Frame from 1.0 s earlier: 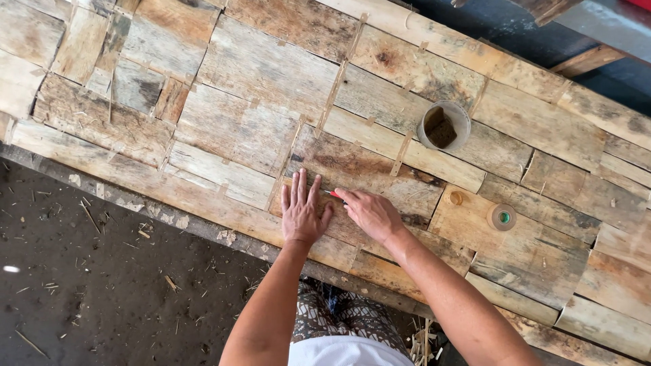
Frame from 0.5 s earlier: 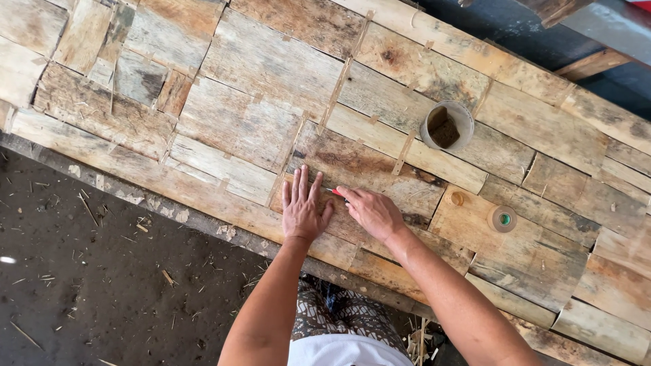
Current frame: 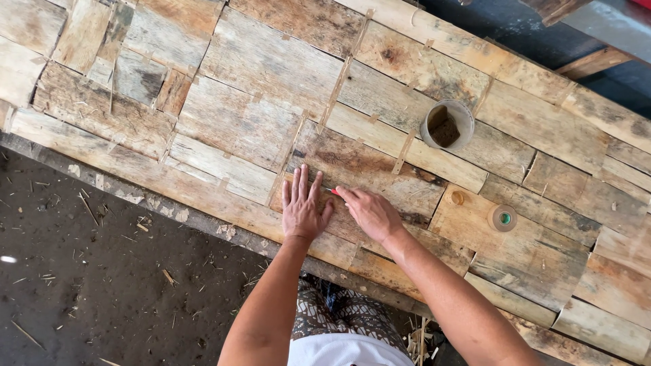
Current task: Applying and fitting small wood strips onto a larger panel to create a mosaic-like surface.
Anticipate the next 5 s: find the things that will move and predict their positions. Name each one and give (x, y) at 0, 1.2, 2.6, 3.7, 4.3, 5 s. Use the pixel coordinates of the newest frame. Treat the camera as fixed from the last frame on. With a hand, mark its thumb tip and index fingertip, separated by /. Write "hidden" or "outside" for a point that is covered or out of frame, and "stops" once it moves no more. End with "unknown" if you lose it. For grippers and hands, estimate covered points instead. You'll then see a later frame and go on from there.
red utility knife: (339, 194) (342, 192) (355, 198) (369, 205) (377, 208) (385, 213)
right hand: (348, 207)/(339, 188) (363, 204)/(344, 189) (379, 211)/(356, 192) (394, 213)/(370, 197) (397, 216)/(378, 200) (406, 219)/(387, 203)

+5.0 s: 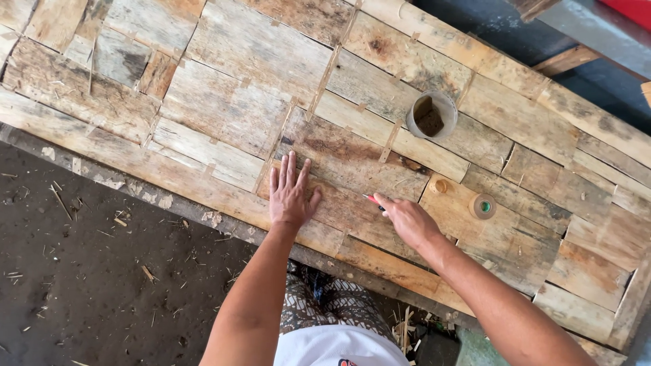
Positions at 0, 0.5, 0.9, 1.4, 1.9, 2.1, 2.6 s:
red utility knife: (376, 202) (379, 199) (380, 198) (383, 204) (395, 208) (403, 211) (408, 210)
right hand: (396, 208)/(378, 193) (384, 198)/(388, 213) (389, 202)/(379, 198) (401, 210)/(383, 196) (415, 217)/(395, 202) (425, 221)/(402, 205) (425, 217)/(406, 204)

